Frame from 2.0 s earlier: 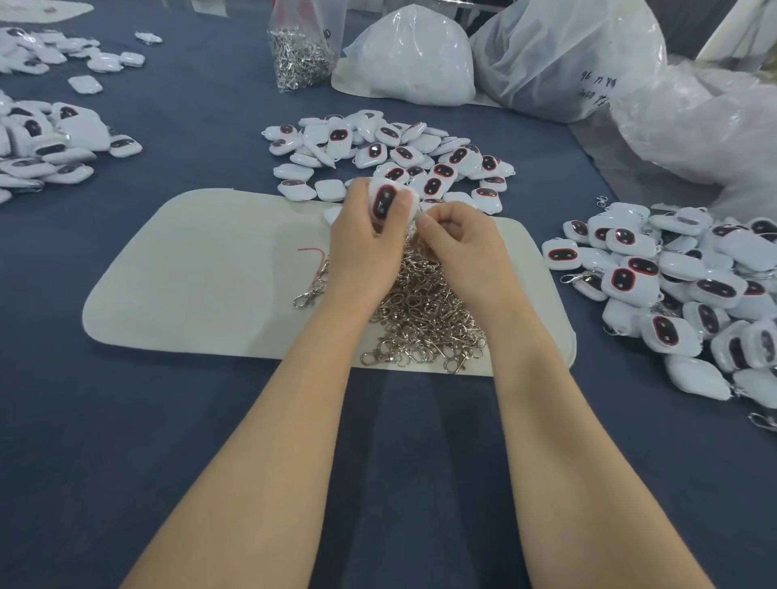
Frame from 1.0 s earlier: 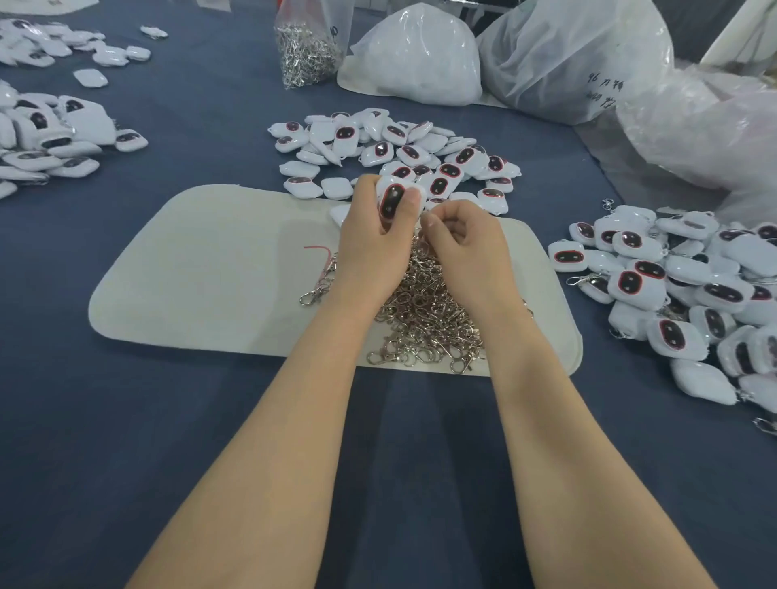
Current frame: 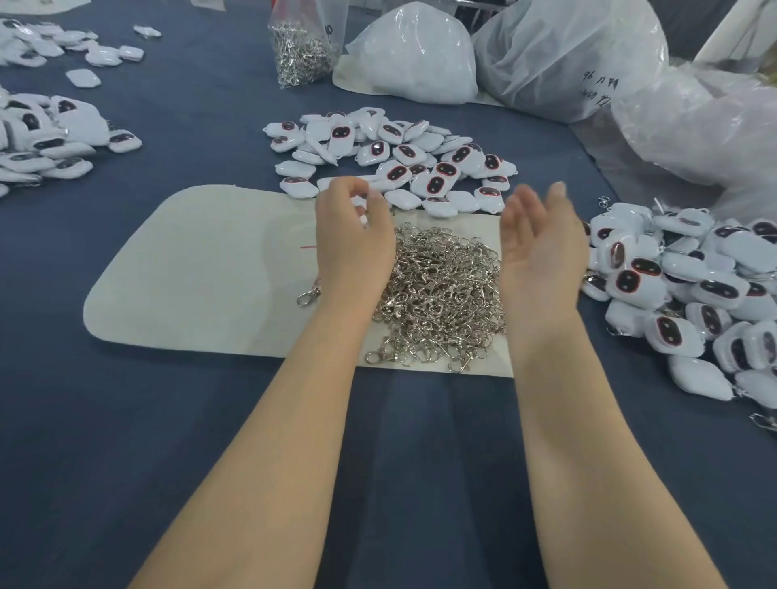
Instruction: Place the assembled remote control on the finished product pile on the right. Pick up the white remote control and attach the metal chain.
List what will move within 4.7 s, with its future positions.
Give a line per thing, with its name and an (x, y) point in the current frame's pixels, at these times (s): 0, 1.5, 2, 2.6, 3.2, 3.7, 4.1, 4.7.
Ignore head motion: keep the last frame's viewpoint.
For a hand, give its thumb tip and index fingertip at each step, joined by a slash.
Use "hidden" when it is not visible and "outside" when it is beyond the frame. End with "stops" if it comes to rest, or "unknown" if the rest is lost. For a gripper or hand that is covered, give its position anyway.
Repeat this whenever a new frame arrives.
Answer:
white remote control: (616, 254) (595, 246) stops
white remote control: (358, 211) (399, 239) (341, 156) (344, 186) (377, 222) (391, 228) (403, 235) (391, 227)
metal chain with clasp: hidden hidden hidden (391, 260) (412, 230) (439, 216) (432, 213) (431, 216)
left hand: (371, 188)/(371, 182) (399, 244)/(393, 218) (317, 148)/(328, 153) (334, 177)/(327, 177) (379, 206)/(366, 208) (424, 220)/(424, 212) (435, 226)/(433, 226) (420, 211)/(422, 228)
right hand: (546, 188)/(536, 190) (424, 246)/(419, 239) (349, 285)/(342, 225) (399, 264)/(384, 251) (413, 232)/(402, 229) (456, 208)/(454, 198) (451, 213)/(445, 198) (446, 219)/(434, 203)

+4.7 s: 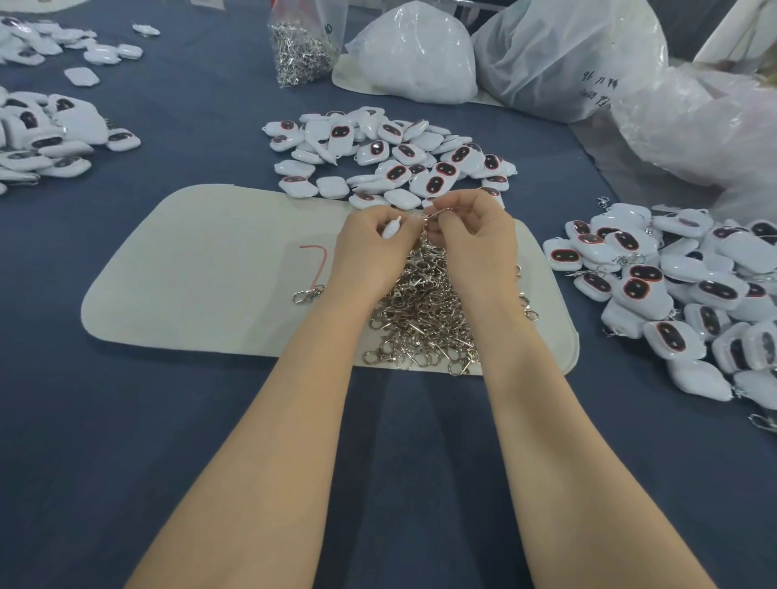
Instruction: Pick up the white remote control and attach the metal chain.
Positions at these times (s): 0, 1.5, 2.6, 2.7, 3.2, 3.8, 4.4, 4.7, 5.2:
metal chain with clasp: (431, 216) (417, 215) (425, 225) (425, 225) (415, 217) (416, 215) (420, 214) stops
left hand: (420, 212)/(422, 229) (408, 211)/(414, 213) (411, 219)/(421, 217) (411, 219)/(423, 217) (401, 205)/(409, 207) (405, 217)/(414, 205) (417, 216)/(418, 216) stops
right hand: (447, 220)/(435, 204) (420, 220)/(420, 212) (424, 228)/(424, 223) (430, 230)/(422, 222) (421, 220)/(414, 211) (419, 220)/(416, 219) (435, 218)/(421, 210) (430, 219)/(426, 202) (430, 221)/(429, 216)

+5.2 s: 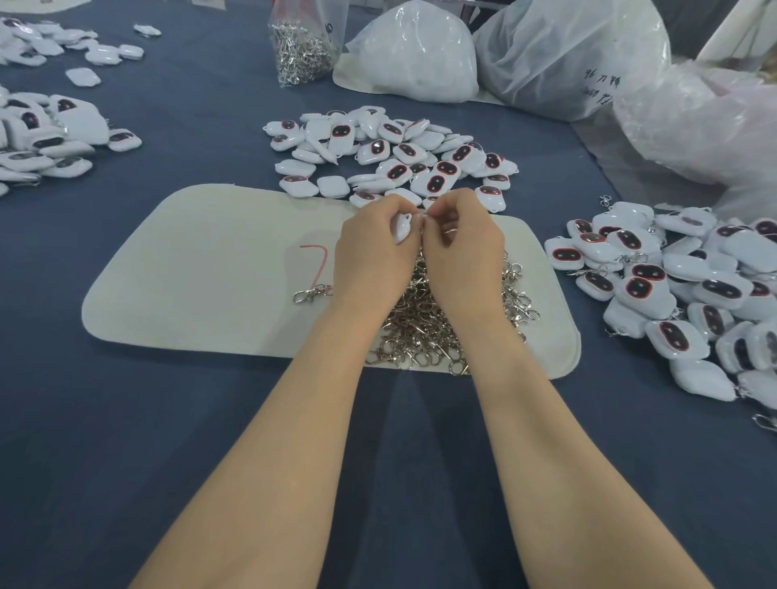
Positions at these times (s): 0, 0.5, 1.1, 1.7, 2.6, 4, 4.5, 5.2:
white remote control: (401, 227) (399, 224) (399, 224) (391, 216) (397, 227) (403, 222) (402, 214) (383, 222)
metal chain with clasp: (424, 215) (421, 214) (421, 214) (440, 223) (432, 227) (424, 208) (423, 226) (401, 228)
left hand: (418, 212)/(418, 213) (410, 215)/(419, 214) (405, 216)/(420, 212) (415, 220)/(397, 195) (406, 218)/(399, 216) (403, 210)/(413, 223) (414, 201)/(397, 212) (379, 211)/(389, 218)
right hand: (430, 220)/(429, 215) (425, 220)/(428, 214) (423, 223)/(424, 221) (437, 221)/(440, 216) (435, 224)/(434, 222) (426, 205)/(426, 206) (423, 220)/(425, 229) (400, 227)/(401, 220)

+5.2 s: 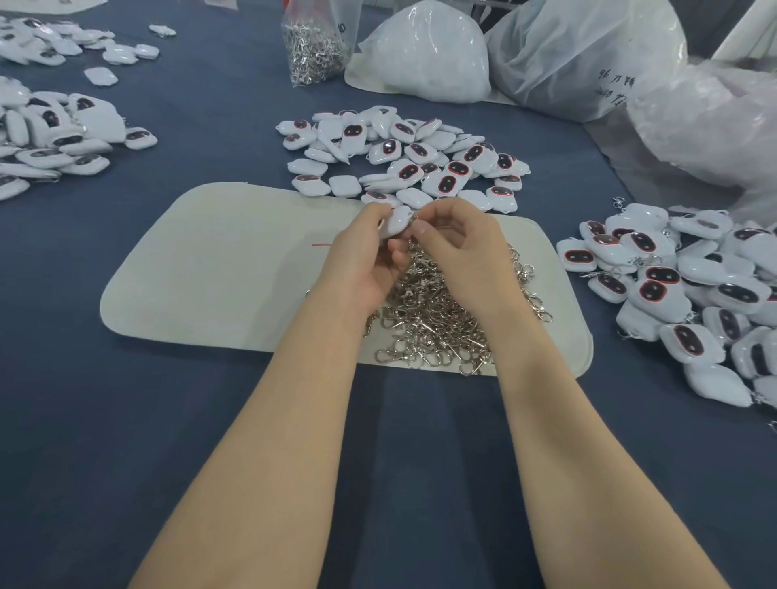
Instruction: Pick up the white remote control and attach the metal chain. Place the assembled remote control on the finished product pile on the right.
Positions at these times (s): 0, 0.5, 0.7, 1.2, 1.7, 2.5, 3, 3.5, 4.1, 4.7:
white remote control: (396, 221) (389, 209) (411, 205) (397, 214) (385, 202) (397, 216) (390, 197) (391, 201) (420, 226) (598, 277)
metal chain with clasp: (414, 227) (420, 228) (436, 236) (414, 219) (415, 227) (418, 225) (423, 227) (423, 226) (436, 243) hidden
left hand: (392, 210)/(403, 218) (399, 193)/(386, 207) (426, 190)/(406, 193) (398, 204)/(405, 217) (392, 191)/(384, 207) (396, 205)/(404, 217) (397, 184)/(392, 197) (393, 184)/(392, 200) (396, 182)/(405, 210) (383, 193)/(391, 195)
right hand: (413, 226)/(414, 219) (423, 226)/(416, 234) (431, 220)/(428, 229) (414, 217)/(414, 207) (413, 227)/(411, 236) (417, 216)/(419, 209) (425, 217)/(418, 228) (417, 218)/(416, 223) (427, 225)/(429, 250) (493, 208)/(484, 191)

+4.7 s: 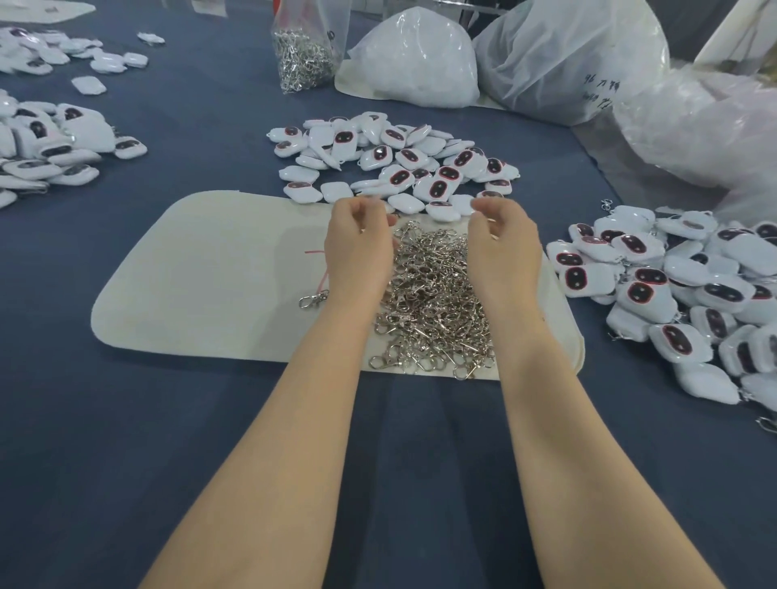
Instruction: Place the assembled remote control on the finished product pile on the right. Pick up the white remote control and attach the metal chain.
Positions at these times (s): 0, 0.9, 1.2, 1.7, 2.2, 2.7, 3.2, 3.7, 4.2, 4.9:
white remote control: (443, 211) (416, 201) (336, 191) (339, 198) (394, 231) (395, 228) (386, 209) (378, 215) (388, 223) (391, 225)
metal chain with clasp: hidden hidden hidden (383, 248) (424, 213) (426, 219) (420, 218) (418, 218) (421, 219) (424, 220)
left hand: (374, 200)/(382, 202) (392, 200)/(378, 183) (338, 177)/(326, 172) (353, 189)/(344, 184) (419, 222)/(424, 219) (421, 222)/(420, 220) (414, 226)/(409, 227) (410, 220)/(412, 223) (409, 218)/(414, 220) (411, 217)/(418, 220)
right hand: (483, 213)/(473, 196) (434, 199)/(426, 183) (386, 212)/(387, 196) (381, 249)/(380, 248) (432, 224)/(439, 218) (436, 226)/(433, 212) (432, 223)/(424, 209) (427, 223)/(419, 215) (424, 225)/(427, 217) (425, 225)/(432, 218)

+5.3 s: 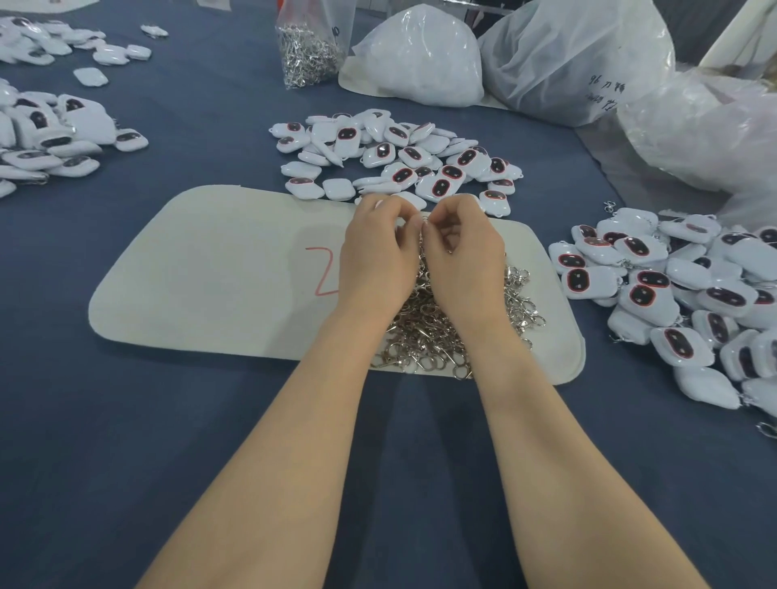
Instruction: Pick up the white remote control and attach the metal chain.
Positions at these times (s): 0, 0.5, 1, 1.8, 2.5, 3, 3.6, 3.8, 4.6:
white remote control: (392, 219) (396, 222) (414, 232) (411, 230) (408, 222) (406, 211) (408, 200) (381, 212) (422, 203)
metal chain with clasp: (424, 221) (437, 226) (441, 228) (425, 234) (426, 207) (430, 218) (427, 227) (409, 224) (438, 236)
left hand: (410, 214)/(415, 218) (413, 201)/(391, 191) (418, 219)/(422, 215) (416, 223)/(412, 217) (410, 215)/(418, 220) (406, 199)/(408, 197) (420, 196)/(423, 166) (390, 201)/(386, 196) (434, 205)/(429, 182)
right hand: (429, 226)/(429, 222) (445, 227)/(444, 223) (446, 228)/(445, 225) (437, 240)/(427, 236) (430, 197)/(429, 207) (431, 203)/(425, 207) (424, 220)/(421, 238) (409, 227)/(410, 223) (430, 226)/(423, 245)

